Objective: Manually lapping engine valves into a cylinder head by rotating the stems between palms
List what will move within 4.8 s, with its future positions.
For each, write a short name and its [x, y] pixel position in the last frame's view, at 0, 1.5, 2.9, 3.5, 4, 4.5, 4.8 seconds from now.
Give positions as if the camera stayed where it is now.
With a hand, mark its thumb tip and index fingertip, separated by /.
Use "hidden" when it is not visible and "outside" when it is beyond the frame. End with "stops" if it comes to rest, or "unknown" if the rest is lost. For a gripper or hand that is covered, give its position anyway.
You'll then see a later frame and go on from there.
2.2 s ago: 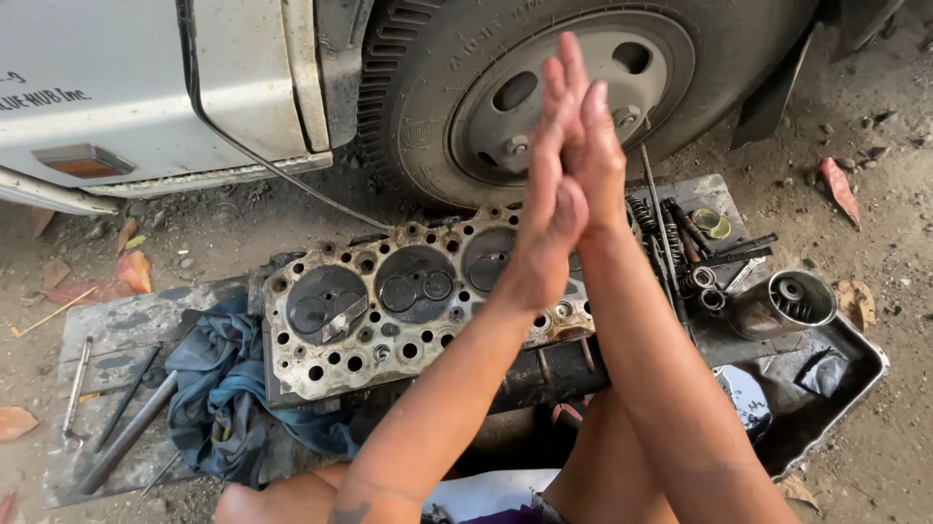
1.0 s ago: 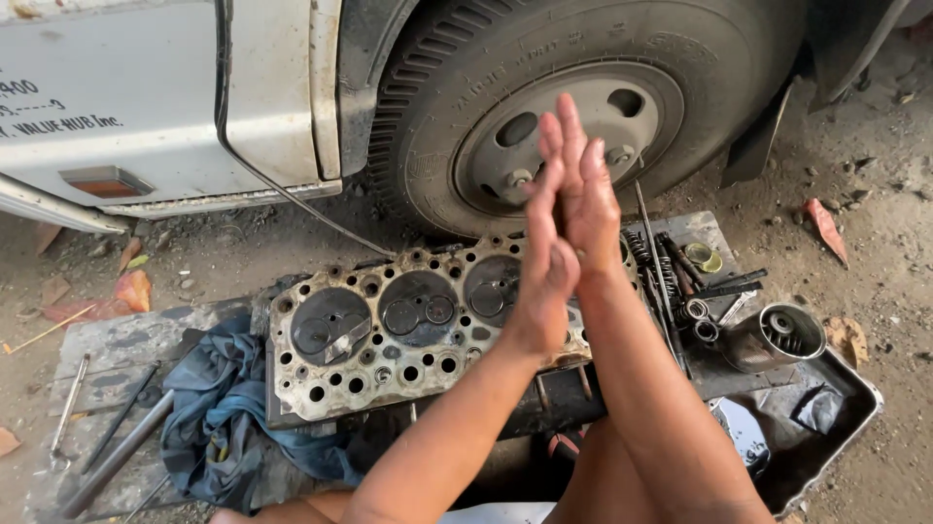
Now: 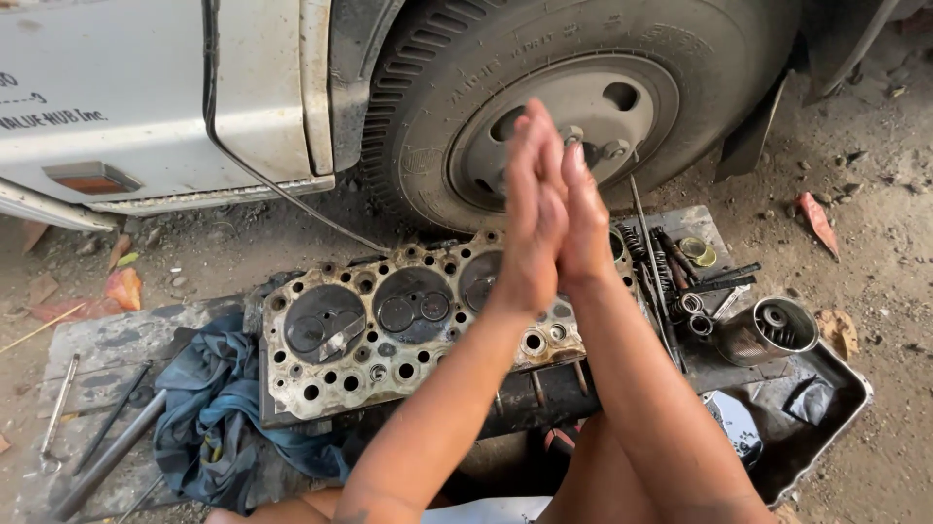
left hand: [536, 168]/[526, 105] [553, 240]/[553, 158] [545, 225]/[552, 149] [511, 171]/[522, 112] [517, 190]/[526, 135] [489, 192]/[501, 138] [485, 134]/[496, 89]
right hand: [582, 148]/[545, 106] [576, 157]/[551, 109] [572, 164]/[546, 116] [553, 179]/[531, 134] [558, 178]/[534, 130] [589, 143]/[545, 95] [558, 176]/[520, 132]

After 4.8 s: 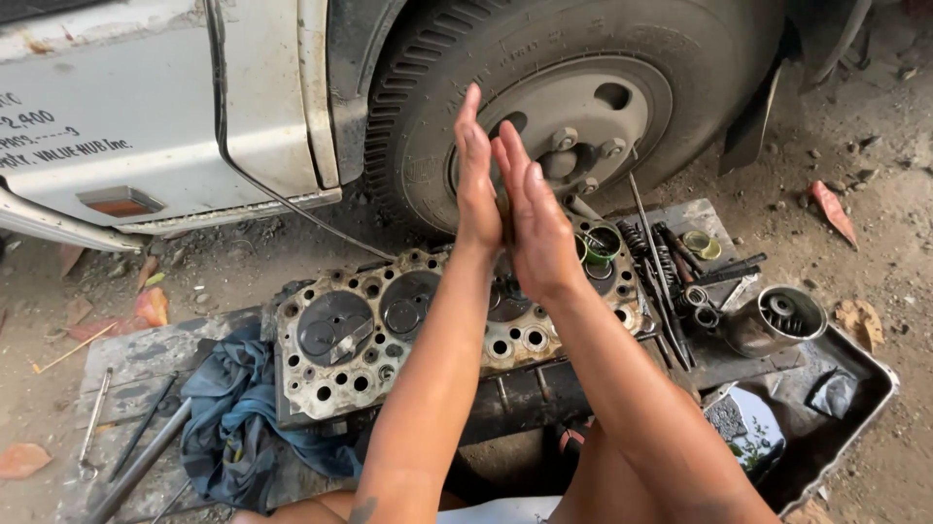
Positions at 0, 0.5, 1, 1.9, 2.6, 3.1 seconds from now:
wooden valve lapping stick with suction cup: [506, 233] hidden hidden [543, 271] stops
left hand: [464, 134]/[476, 92] [514, 174]/[509, 113] [560, 211]/[573, 140] [434, 313]/[425, 263] outside/[450, 513] [469, 496]/[466, 475]
right hand: [533, 169]/[499, 131] [554, 137]/[524, 97] [573, 139]/[557, 94] [616, 163]/[588, 127] [577, 184]/[569, 162] [604, 218]/[606, 190]

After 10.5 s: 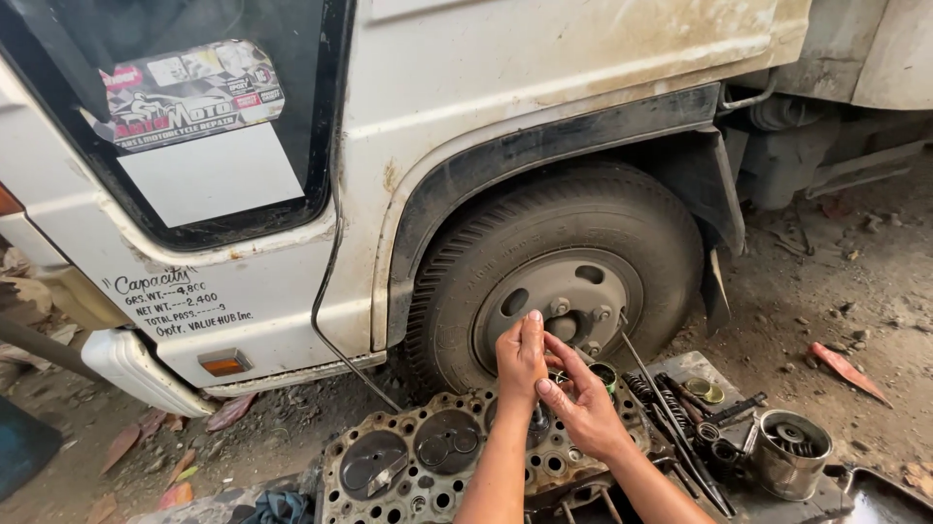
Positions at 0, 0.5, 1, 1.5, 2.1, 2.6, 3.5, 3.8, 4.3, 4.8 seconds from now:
wooden valve lapping stick with suction cup: [538, 396] [537, 399] [537, 401] [542, 416] hidden hidden hidden hidden hidden hidden
left hand: [533, 316]/[543, 346] [531, 315]/[541, 347] [533, 319]/[541, 346] [542, 328]/[554, 353] [530, 329]/[545, 354] [531, 332]/[541, 328] [505, 338]/[500, 303] [485, 303]/[484, 279] [523, 335]/[512, 293] [533, 327]/[524, 279]
right hand: [537, 386]/[543, 340] [537, 385]/[541, 338] [542, 385]/[540, 341] [565, 347]/[551, 349] [524, 315]/[527, 341] [523, 314]/[498, 319] [536, 304]/[522, 281] [520, 315]/[497, 300] [544, 289]/[522, 269] [536, 303]/[512, 280]

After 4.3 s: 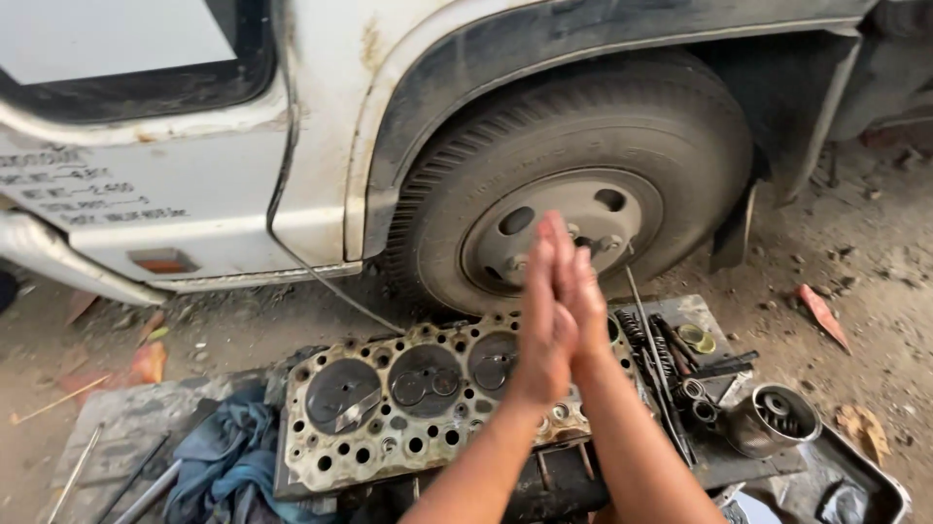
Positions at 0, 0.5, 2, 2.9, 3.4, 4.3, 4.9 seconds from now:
left hand: [555, 317]/[541, 246] [569, 306]/[562, 233] [578, 355]/[579, 277] [561, 278]/[543, 328] [562, 288]/[555, 329] [536, 283]/[537, 325] [536, 285]/[537, 330]
right hand: [583, 248]/[552, 210] [569, 264]/[538, 223] [598, 248]/[576, 206] [524, 361]/[527, 356] [516, 367]/[531, 361] [523, 366]/[537, 360] [526, 363]/[535, 361]

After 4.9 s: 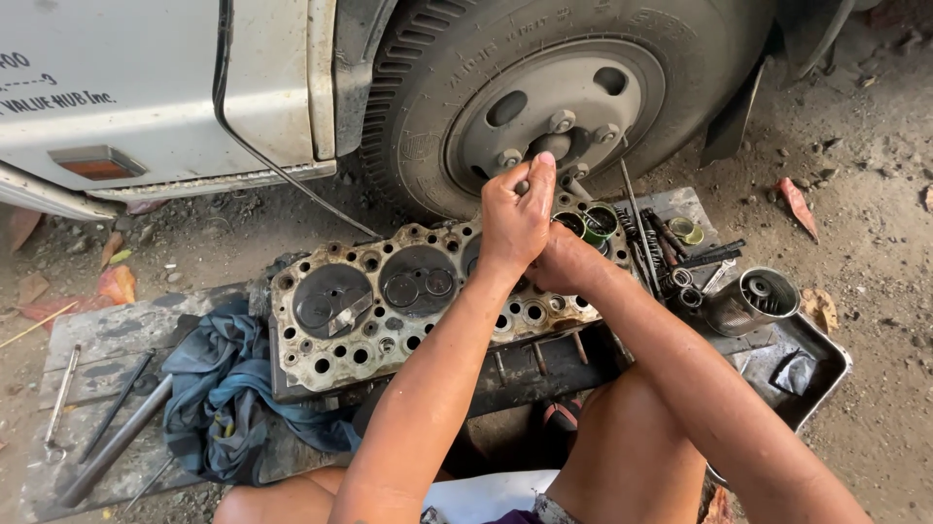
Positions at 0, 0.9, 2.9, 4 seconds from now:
wooden valve lapping stick with suction cup: [522, 226] [550, 230] [547, 218] [559, 220]
left hand: [548, 156]/[547, 209] [593, 158]/[563, 157] [582, 200]/[557, 191] [572, 228]/[559, 217]
right hand: [526, 263]/[535, 261] [584, 126]/[576, 112] [544, 239]/[546, 244] [527, 264]/[531, 267]

